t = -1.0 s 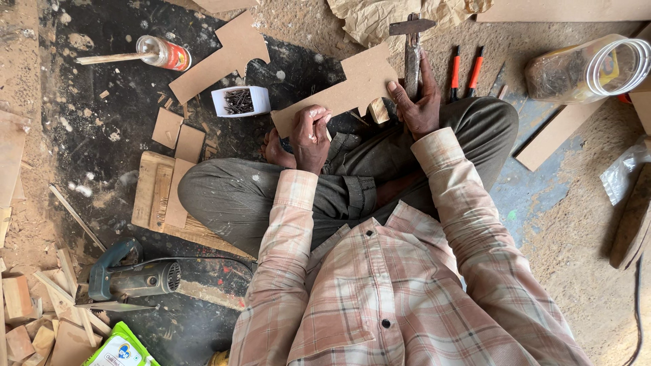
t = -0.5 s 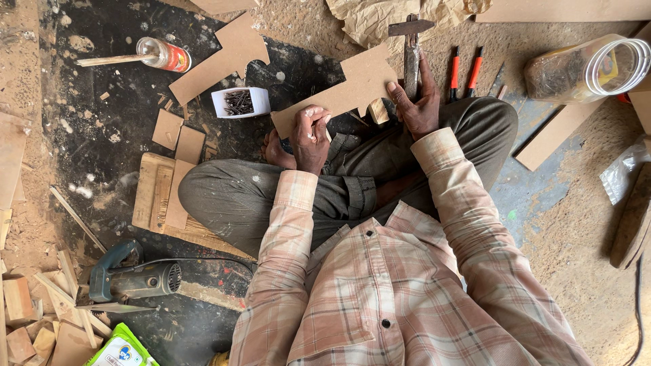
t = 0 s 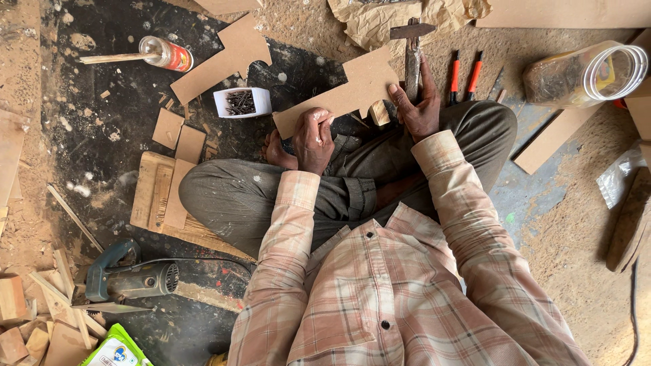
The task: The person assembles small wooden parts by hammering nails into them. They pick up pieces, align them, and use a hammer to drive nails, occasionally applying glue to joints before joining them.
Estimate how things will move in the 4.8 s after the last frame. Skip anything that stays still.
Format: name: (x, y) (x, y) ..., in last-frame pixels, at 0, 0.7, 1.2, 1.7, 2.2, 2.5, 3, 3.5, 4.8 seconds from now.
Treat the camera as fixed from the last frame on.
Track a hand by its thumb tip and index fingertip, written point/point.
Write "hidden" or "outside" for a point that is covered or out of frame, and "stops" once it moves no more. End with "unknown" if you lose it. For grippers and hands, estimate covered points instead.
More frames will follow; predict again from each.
metal-headed hammer: (412, 59) (366, 126) (360, 125) (360, 121) (362, 118) (357, 119) (372, 119) (361, 117) (355, 118)
right hand: (391, 87)/(418, 53) (376, 149)/(377, 116) (372, 149)/(370, 116) (373, 146)/(371, 112) (374, 143)/(373, 110) (372, 144)/(371, 111) (381, 144)/(383, 111) (376, 144)/(377, 110) (373, 141)/(369, 111)

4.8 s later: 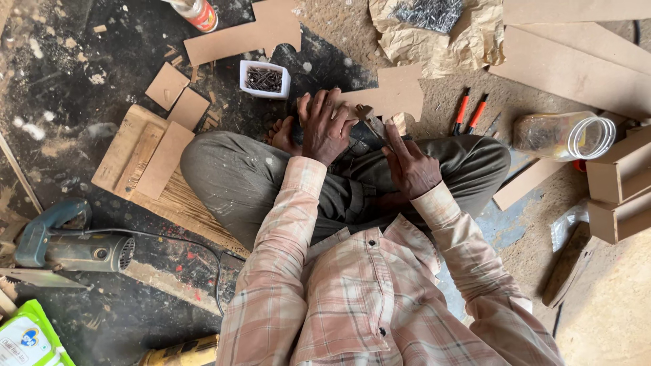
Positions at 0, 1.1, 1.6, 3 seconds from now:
metal-headed hammer: (375, 126) (374, 126) (448, 97) (415, 97)
left hand: (352, 122)/(345, 107) (352, 120)/(344, 106) (344, 123)/(339, 109) (374, 122)/(361, 89)
right hand: (386, 152)/(392, 123) (386, 153)/(391, 123) (424, 116)/(457, 93) (399, 117)/(421, 91)

